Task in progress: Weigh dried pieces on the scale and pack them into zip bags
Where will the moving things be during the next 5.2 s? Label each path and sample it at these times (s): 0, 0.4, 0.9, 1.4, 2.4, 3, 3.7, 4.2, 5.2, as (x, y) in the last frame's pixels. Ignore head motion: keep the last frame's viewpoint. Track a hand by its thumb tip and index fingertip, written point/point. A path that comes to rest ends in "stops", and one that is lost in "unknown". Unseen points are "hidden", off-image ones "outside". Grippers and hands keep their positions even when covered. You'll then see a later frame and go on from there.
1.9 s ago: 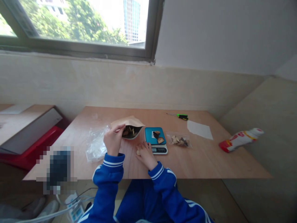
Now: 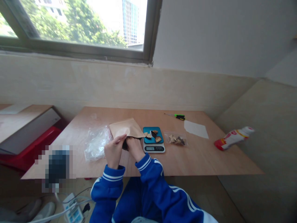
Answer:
curled brown dried piece: hidden hidden (151, 123) (149, 130) stops
right hand: (128, 141)/(126, 140) (128, 145)/(125, 141) (152, 127)/(154, 122) (149, 130)/(148, 129) (123, 142)/(117, 137) (128, 139)/(125, 137) (127, 145)/(124, 145) (161, 132)/(160, 132) (169, 138)/(166, 137)

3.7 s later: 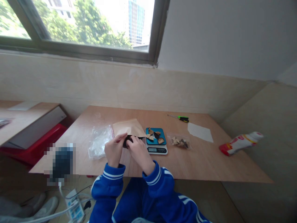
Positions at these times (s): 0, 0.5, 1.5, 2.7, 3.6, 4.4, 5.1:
small dark dried piece: hidden hidden hidden hidden hidden (160, 127) (155, 131)
left hand: (125, 136)/(126, 134) (126, 137)/(126, 134) (126, 137)/(126, 135) (130, 139)/(131, 137) (131, 140)/(132, 137) (128, 137)/(128, 135) (128, 137)/(128, 135)
right hand: (130, 145)/(126, 145) (164, 134)/(163, 134) (172, 140)/(169, 139) (130, 139)/(127, 136) (131, 140)/(127, 135) (161, 128)/(161, 128) (157, 132)/(154, 133)

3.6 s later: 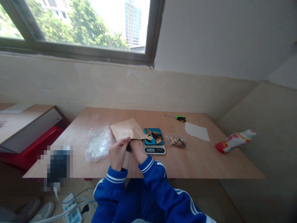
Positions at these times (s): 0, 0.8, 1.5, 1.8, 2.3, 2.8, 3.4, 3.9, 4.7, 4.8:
small dark dried piece: hidden (158, 127) (153, 131) hidden hidden hidden hidden hidden hidden hidden
left hand: (128, 141)/(129, 138) (125, 138)/(126, 136) (126, 138)/(126, 136) (125, 139)/(126, 137) (125, 140)/(126, 138) (126, 141)/(126, 138) (126, 141)/(127, 139) (124, 140)/(125, 138) (123, 137)/(124, 135) (122, 136)/(123, 134)
right hand: (129, 140)/(125, 136) (159, 128)/(158, 129) (155, 132)/(151, 133) (128, 151)/(122, 149) (130, 145)/(125, 140) (129, 140)/(126, 136) unknown

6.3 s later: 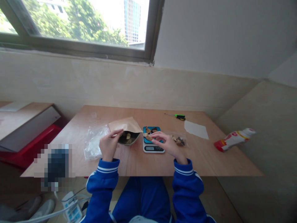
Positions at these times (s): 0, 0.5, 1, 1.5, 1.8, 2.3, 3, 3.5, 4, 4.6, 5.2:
clear zip bag with red seal: hidden hidden hidden hidden (99, 144) (100, 143) (112, 138) (126, 140) (126, 140) (134, 135) (137, 137)
small brown dried piece: (149, 138) (161, 129) (162, 132) (162, 132) (163, 133) (162, 131) hidden hidden hidden hidden hidden
left hand: (121, 133)/(121, 131) (123, 141)/(124, 140) (106, 147)/(107, 141) (108, 147)/(106, 145) (108, 146)/(105, 145) (105, 146)/(105, 148) (117, 139)/(115, 140) (128, 142)/(128, 142) (116, 139)/(115, 139) (127, 134)/(126, 135) (132, 135)/(131, 137)
right hand: (152, 140)/(150, 138) (161, 130)/(161, 131) (171, 134)/(167, 133) (170, 141)/(167, 140) (165, 135)/(162, 133) (160, 133)/(160, 129) (140, 136)/(137, 133) (132, 140)/(130, 141) (136, 140)/(136, 145) (156, 141)/(158, 132) (158, 139)/(158, 136)

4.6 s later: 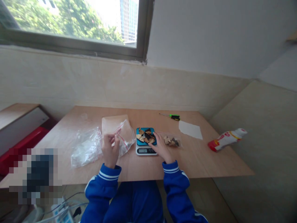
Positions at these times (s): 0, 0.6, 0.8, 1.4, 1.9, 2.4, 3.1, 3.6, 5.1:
clear zip bag with red seal: (124, 138) (128, 139) (129, 139) (131, 140) (126, 139) (126, 141) stops
tan dried piece: (152, 141) (153, 140) (153, 140) (137, 138) hidden hidden hidden hidden hidden
left hand: (117, 137)/(116, 138) (123, 138)/(122, 140) (123, 139)/(121, 141) (125, 140)/(123, 142) (118, 141)/(118, 143) (120, 141)/(119, 143) stops
right hand: (150, 142)/(151, 133) (152, 140)/(152, 137) (152, 139)/(153, 137) (138, 136)/(137, 130) (140, 141)/(137, 137) (146, 134)/(144, 133) (140, 134)/(138, 129) (139, 135)/(137, 129) (140, 132)/(141, 126)

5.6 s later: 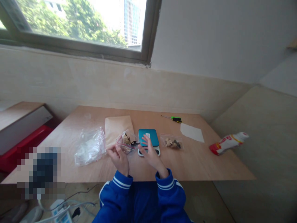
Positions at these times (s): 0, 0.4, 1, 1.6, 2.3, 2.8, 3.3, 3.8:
clear zip bag with red seal: (126, 142) (135, 142) (141, 152) (145, 145) (141, 149) (143, 149) stops
left hand: (117, 145)/(117, 145) (125, 151)/(131, 144) (129, 143)/(130, 144) (125, 145)/(129, 143) (120, 142)/(121, 143) (124, 143)/(125, 144) (126, 143)/(127, 143) (127, 144)/(127, 144)
right hand: (139, 145)/(142, 134) (134, 151)/(138, 134) (150, 144)/(149, 132) (160, 138)/(156, 137) (161, 140)/(160, 140) (164, 141)/(163, 142) (161, 143)/(160, 143) (164, 143)/(162, 145)

